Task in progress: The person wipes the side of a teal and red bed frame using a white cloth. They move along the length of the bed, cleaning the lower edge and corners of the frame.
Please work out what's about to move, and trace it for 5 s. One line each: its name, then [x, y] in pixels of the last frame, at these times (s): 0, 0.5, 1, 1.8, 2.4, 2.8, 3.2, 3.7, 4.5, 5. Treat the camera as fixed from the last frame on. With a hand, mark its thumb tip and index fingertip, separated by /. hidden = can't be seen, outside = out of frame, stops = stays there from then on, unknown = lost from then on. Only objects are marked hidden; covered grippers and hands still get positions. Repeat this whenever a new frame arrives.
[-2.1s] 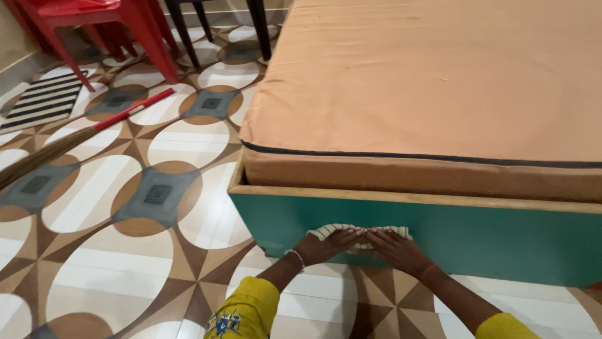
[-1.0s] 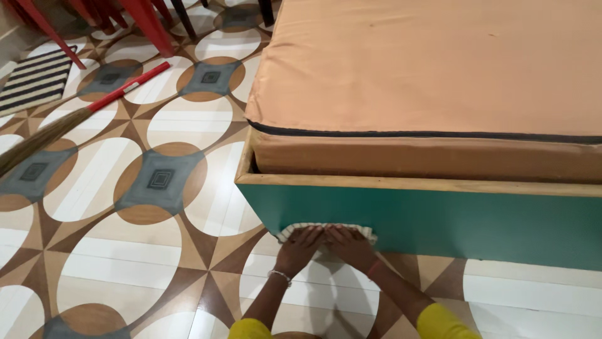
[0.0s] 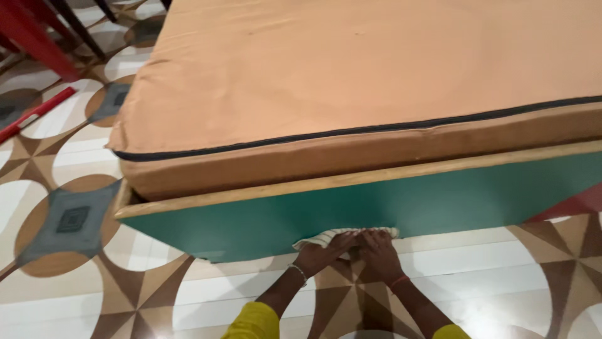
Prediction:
white striped cloth: [346, 234] [395, 210] [346, 200] [238, 205] [232, 203] [281, 194] [329, 187] [378, 184] [326, 198] [239, 207]
left hand: [329, 243]/[355, 237] [388, 219]/[412, 207] [327, 209]/[353, 199] [224, 225]/[232, 213] [234, 221]/[233, 209] [275, 216]/[279, 204] [315, 204]/[327, 190] [359, 202]/[379, 188] [305, 218]/[322, 202] [223, 225]/[237, 214]
right hand: [360, 248]/[359, 234] [401, 224]/[414, 206] [349, 213]/[362, 195] [249, 228]/[238, 212] [239, 219]/[224, 204] [290, 209]/[278, 195] [334, 201]/[327, 184] [380, 201]/[381, 183] [327, 215]/[325, 197] [246, 225]/[234, 208]

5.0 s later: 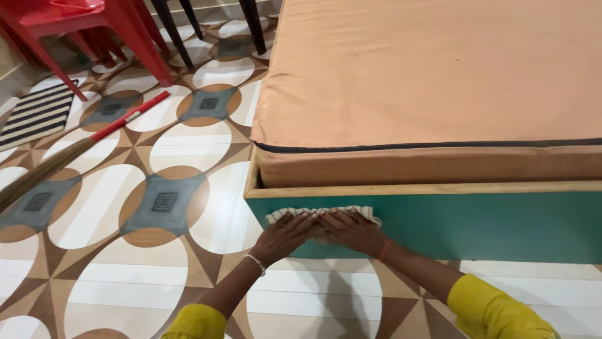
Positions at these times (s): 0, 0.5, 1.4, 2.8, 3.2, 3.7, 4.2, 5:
white striped cloth: [322, 216] [293, 216] [414, 225] [367, 250] [338, 263] [314, 256] [298, 232] [350, 205]
left hand: [303, 232]/[321, 222] [277, 237]/[292, 227] [387, 239]/[413, 232] [338, 259]/[363, 254] [308, 273]/[332, 267] [285, 269]/[308, 264] [285, 250]/[292, 245] [338, 219]/[349, 209]
right hand: [327, 234]/[319, 217] [303, 232]/[289, 217] [422, 241]/[415, 225] [382, 265]/[364, 261] [360, 276]/[341, 267] [336, 268]/[316, 259] [306, 247]/[291, 236] [350, 223]/[348, 205]

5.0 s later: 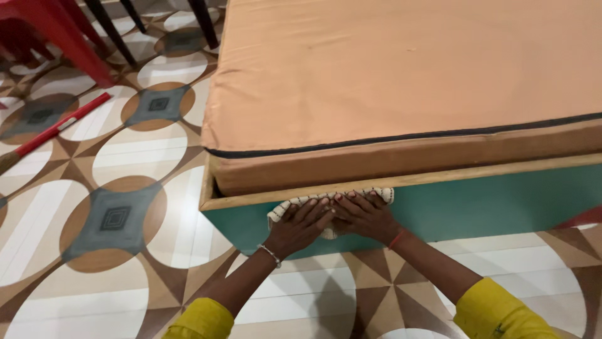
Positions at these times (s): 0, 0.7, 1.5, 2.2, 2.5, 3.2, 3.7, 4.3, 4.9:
white striped cloth: [331, 204] [392, 196] [294, 237] [300, 219] [325, 207] [399, 202] [412, 200] [408, 199] [320, 216]
left hand: [320, 219]/[331, 208] [381, 210]/[394, 192] [291, 251]/[295, 236] [301, 237]/[297, 219] [325, 225]/[323, 208] [395, 215]/[401, 195] [409, 215]/[416, 193] [405, 215]/[412, 195] [323, 232]/[312, 213]
right hand: [333, 222]/[330, 205] [389, 210]/[390, 192] [302, 253]/[290, 239] [315, 232]/[302, 219] [340, 224]/[329, 209] [407, 217]/[403, 200] [422, 213]/[419, 196] [412, 215]/[414, 197] [337, 224]/[324, 216]

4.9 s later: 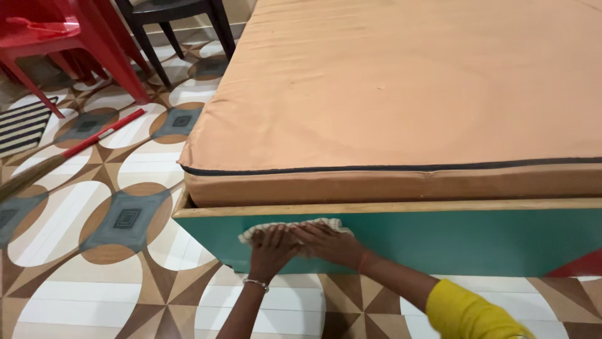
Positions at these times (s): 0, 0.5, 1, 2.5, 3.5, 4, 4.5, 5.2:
white striped cloth: [294, 231] [304, 228] [362, 227] [322, 236] [356, 224] [424, 218] [400, 219] [319, 225]
left hand: [301, 248]/[290, 227] [306, 243]/[292, 226] [362, 243]/[357, 224] [322, 250]/[316, 231] [357, 238]/[339, 216] [425, 229]/[426, 210] [401, 226]/[409, 211] [325, 235]/[308, 218]
right hand: [307, 241]/[292, 231] [314, 243]/[302, 226] [375, 241]/[364, 225] [332, 248]/[323, 232] [366, 238]/[361, 218] [420, 231]/[430, 211] [401, 231]/[415, 213] [327, 240]/[321, 222]

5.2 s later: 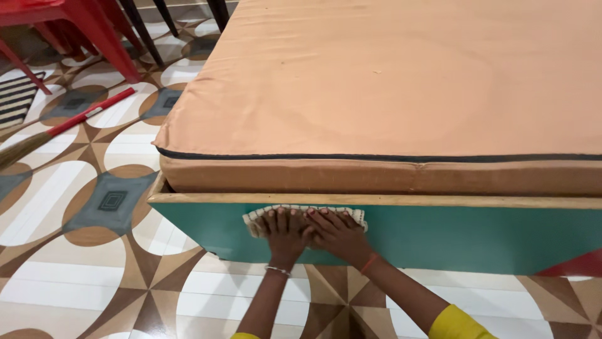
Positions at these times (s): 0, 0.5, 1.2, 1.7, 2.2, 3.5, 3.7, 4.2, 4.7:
white striped cloth: [305, 217] [396, 213] [345, 221] [305, 216] [246, 231] [245, 261] [249, 264] [245, 275] [238, 268]
left hand: [312, 227]/[294, 210] [399, 225]/[394, 208] [336, 232]/[337, 214] [302, 225]/[299, 208] [252, 241]/[241, 226] [219, 274]/[233, 261] [221, 283]/[230, 272] [226, 286]/[239, 291] [227, 272]/[236, 266]
right hand: [313, 232]/[306, 214] [395, 231]/[401, 212] [354, 235]/[349, 218] [310, 231]/[304, 214] [251, 245]/[242, 231] [244, 275]/[252, 268] [247, 284]/[255, 270] [228, 302]/[232, 291] [226, 285]/[233, 278]

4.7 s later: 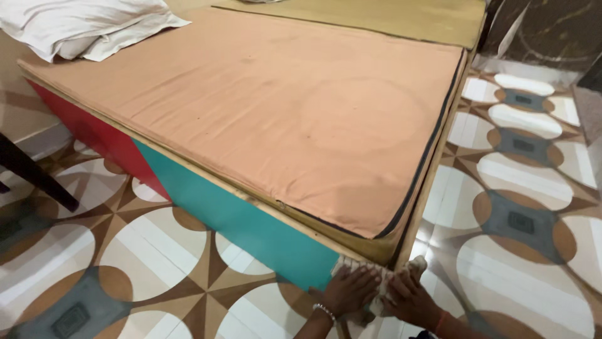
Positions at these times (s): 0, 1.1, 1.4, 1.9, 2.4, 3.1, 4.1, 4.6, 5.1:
white striped cloth: [379, 279] [369, 281] [359, 273] [332, 260] [350, 258] [322, 252] [321, 256] [320, 247] [280, 228]
left hand: [374, 292]/[378, 278] [346, 287]/[363, 281] [341, 278]/[351, 266] [322, 263]/[323, 247] [339, 266]/[338, 247] [312, 261]/[314, 240] [296, 278]/[298, 261] [314, 255]/[311, 235] [281, 233]/[274, 215]
right hand: [383, 300]/[387, 284] [369, 299]/[378, 290] [352, 292]/[361, 276] [333, 271]/[335, 249] [346, 280]/[353, 259] [320, 264]/[329, 244] [323, 265]/[320, 246] [317, 259]/[325, 241] [281, 238]/[280, 221]

